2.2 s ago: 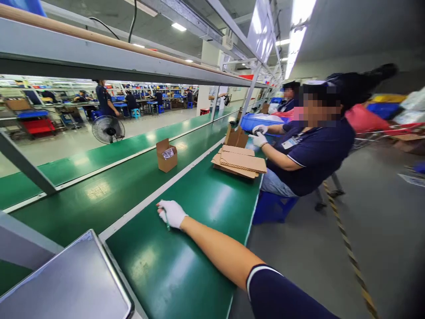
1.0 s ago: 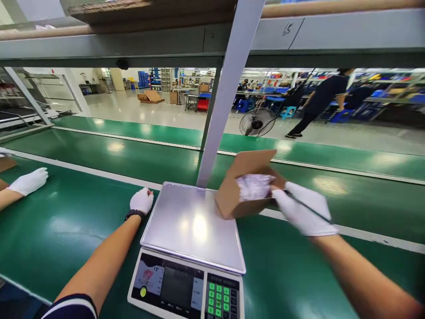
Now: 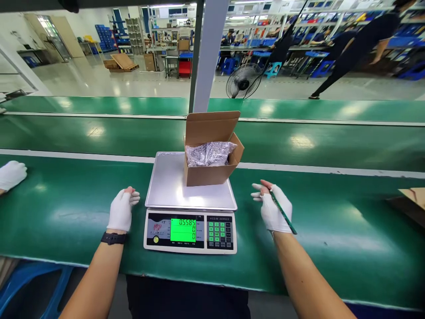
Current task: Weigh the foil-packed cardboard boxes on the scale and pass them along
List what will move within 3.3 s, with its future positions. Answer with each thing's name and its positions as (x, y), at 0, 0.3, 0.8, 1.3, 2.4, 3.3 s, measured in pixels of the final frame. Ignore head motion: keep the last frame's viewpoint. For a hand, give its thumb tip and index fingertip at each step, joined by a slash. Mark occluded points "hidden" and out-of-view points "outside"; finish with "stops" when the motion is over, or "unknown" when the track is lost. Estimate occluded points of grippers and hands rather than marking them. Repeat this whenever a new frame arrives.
green pencil: (281, 209) (263, 213) (219, 193) (222, 126) (222, 129) (254, 154)
left hand: (133, 187)/(133, 191) (146, 163)/(150, 169) (182, 145)/(177, 162) (174, 154)/(181, 158) (173, 154)/(179, 160) (197, 148)/(193, 138)
right hand: (263, 186)/(260, 181) (240, 178)/(236, 168) (199, 163)/(192, 160) (185, 145)/(190, 160) (187, 147)/(190, 162) (220, 147)/(218, 140)

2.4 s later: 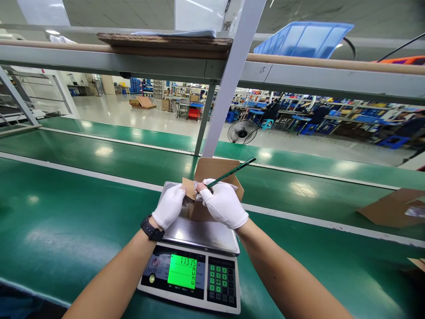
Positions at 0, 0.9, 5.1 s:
green pencil: (228, 174) (254, 198) (275, 237)
left hand: (186, 187)/(188, 192) (206, 185)/(203, 176) (155, 207)/(155, 205)
right hand: (199, 183)/(200, 196) (226, 187)/(224, 180) (253, 217)/(248, 218)

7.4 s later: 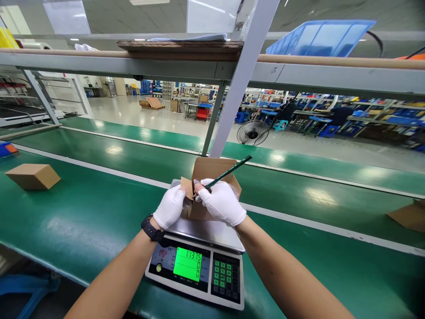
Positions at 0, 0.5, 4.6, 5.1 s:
open cardboard box with foil pack: (409, 215) (409, 215) (295, 180) (270, 172)
green pencil: (225, 174) (257, 200) hidden (309, 184)
left hand: (187, 186)/(191, 193) (197, 179)/(196, 174) unknown
right hand: (195, 184)/(197, 195) (240, 184)/(235, 179) (312, 183)/(313, 186) (293, 175)/(292, 182)

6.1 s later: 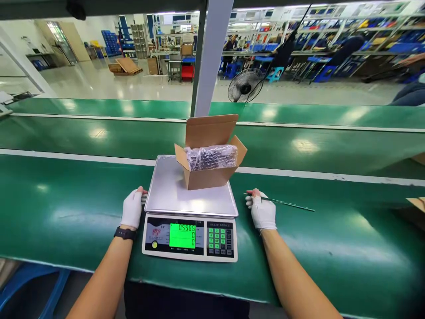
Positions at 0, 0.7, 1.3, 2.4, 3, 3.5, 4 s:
open cardboard box with foil pack: (210, 158) (206, 158) (207, 158) (195, 163) (194, 166) (195, 170) (194, 173)
green pencil: (282, 202) (262, 148) (219, 133) (364, 190) (238, 161) (242, 170) (246, 174)
left hand: (143, 187)/(145, 194) (178, 159)/(183, 164) (176, 160)/(181, 166) (156, 157)/(164, 167) (186, 152)/(182, 147) (180, 152)/(182, 149) (190, 172)/(193, 160)
right hand: (254, 186)/(246, 192) (201, 156)/(203, 166) (184, 153)/(187, 164) (267, 134)/(255, 131) (204, 155)/(202, 143) (215, 162)/(206, 154) (208, 169)/(203, 162)

